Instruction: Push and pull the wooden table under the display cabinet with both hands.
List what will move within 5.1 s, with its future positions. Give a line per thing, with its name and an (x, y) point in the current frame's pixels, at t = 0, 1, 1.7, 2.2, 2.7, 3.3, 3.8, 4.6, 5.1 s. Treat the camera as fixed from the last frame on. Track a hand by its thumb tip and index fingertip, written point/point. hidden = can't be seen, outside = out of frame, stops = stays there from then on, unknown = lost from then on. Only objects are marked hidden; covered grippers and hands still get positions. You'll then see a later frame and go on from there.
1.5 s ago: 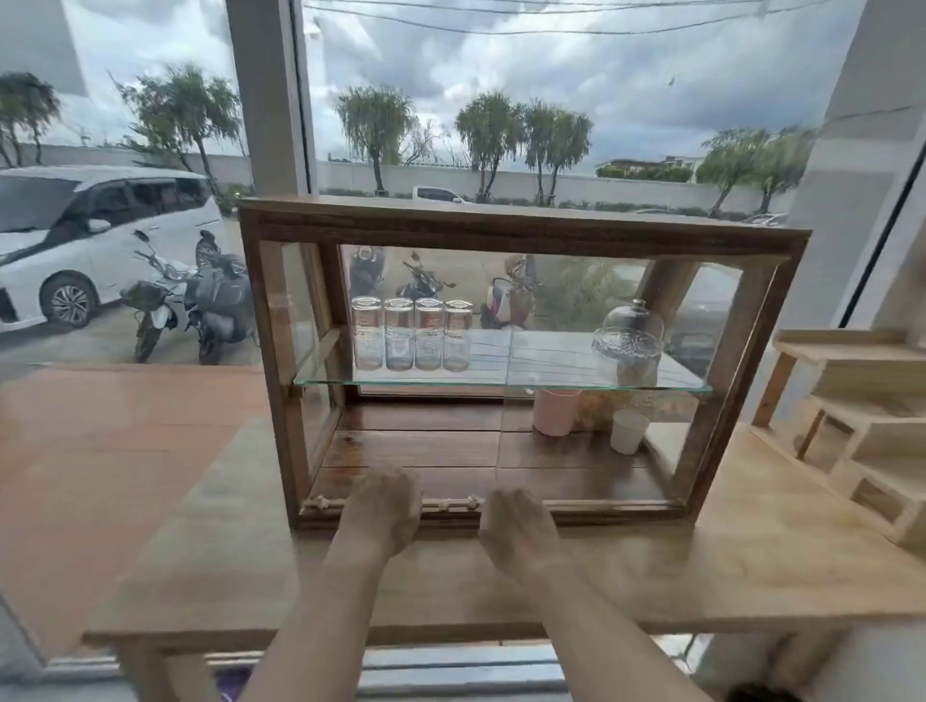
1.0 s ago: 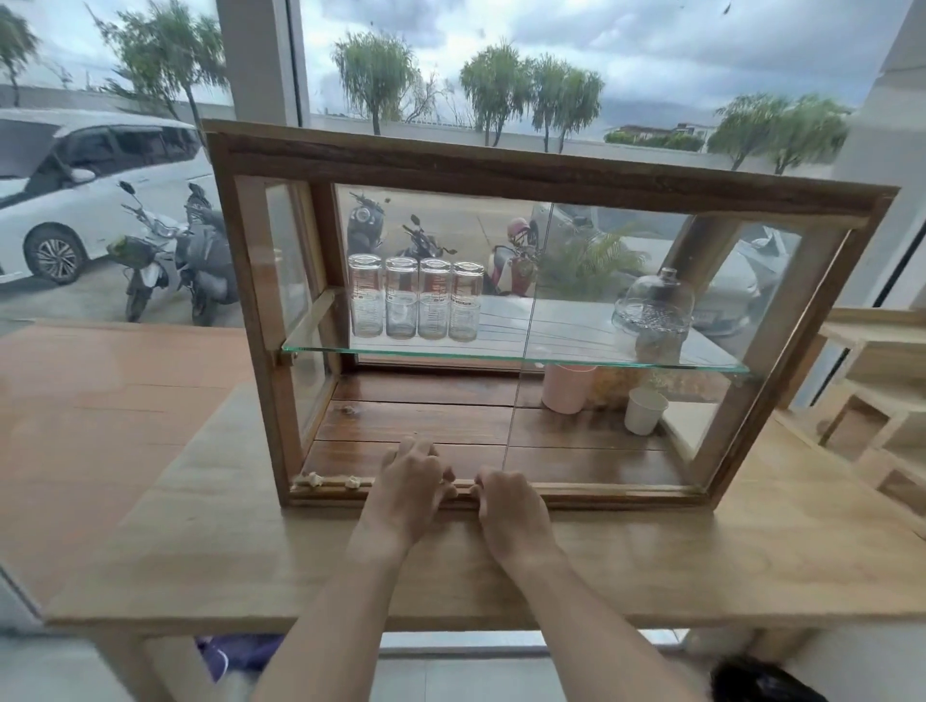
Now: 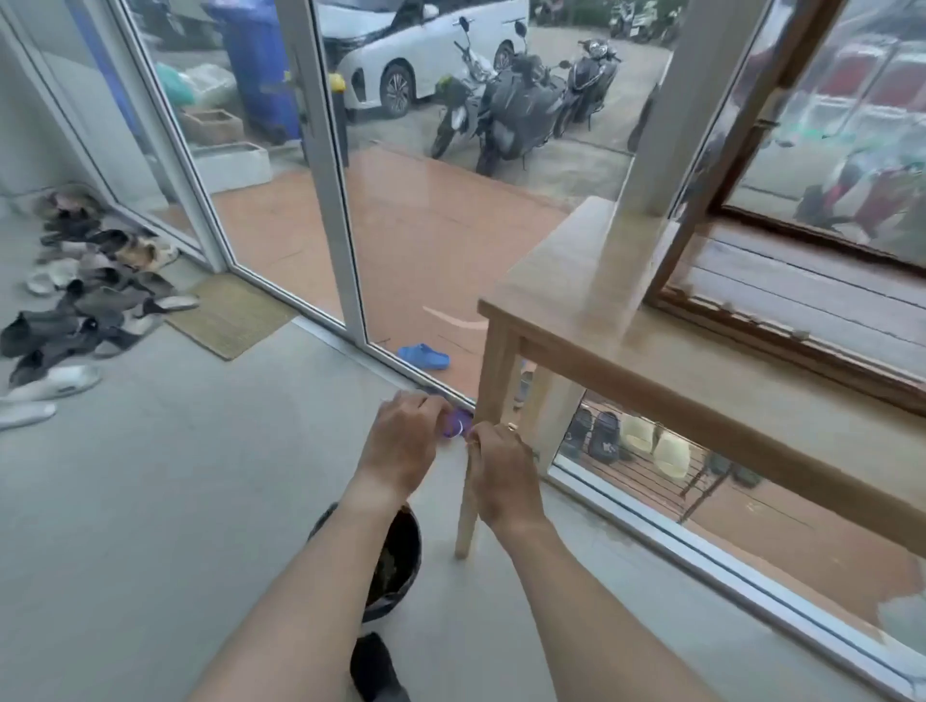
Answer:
left hand: (436, 425)/(442, 419) (352, 434)/(361, 430) (693, 318)/(720, 306) (774, 309)/(805, 309) (753, 315)/(782, 332) (562, 324)/(582, 314) (336, 424)/(352, 418) (304, 436)/(324, 430) (483, 322)/(493, 323)
right hand: (482, 449)/(470, 444) (446, 428)/(431, 417) (877, 344)/(854, 338) (821, 345)/(802, 312) (871, 350)/(835, 338) (625, 357)/(619, 358) (410, 423)/(411, 415) (410, 412)/(392, 408) (628, 326)/(612, 313)

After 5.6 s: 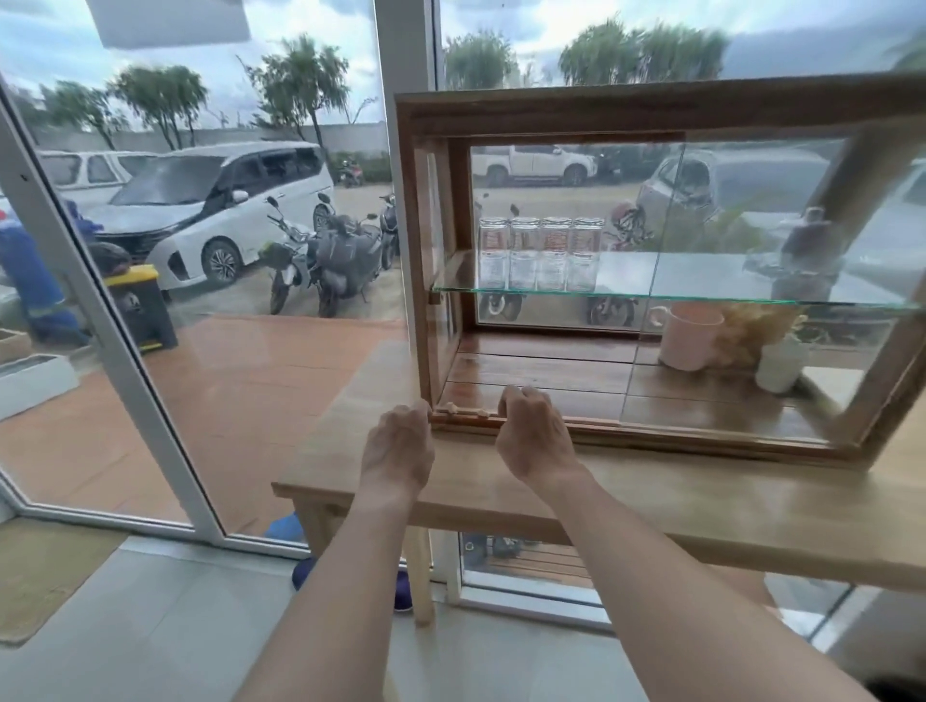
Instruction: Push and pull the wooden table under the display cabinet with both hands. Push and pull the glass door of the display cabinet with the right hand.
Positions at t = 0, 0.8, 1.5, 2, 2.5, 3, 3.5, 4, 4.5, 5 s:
sliding glass cabinet door: (778, 297) (778, 297) (778, 297) (778, 297) (778, 297) (778, 297) (778, 297) (778, 297) (769, 301) (647, 295)
left hand: (419, 418)/(427, 415) (440, 415)/(439, 416) (232, 528)/(235, 533) outside outside (226, 525)/(232, 544) (468, 442)/(468, 447) (495, 448)/(492, 434) stops
right hand: (523, 419)/(503, 409) (508, 411)/(493, 411) (301, 507)/(293, 498) (213, 686)/(206, 676) (233, 662)/(223, 661) (310, 505)/(297, 489) (638, 391)/(625, 372) outside (905, 243)/outside (783, 225)/(863, 243)

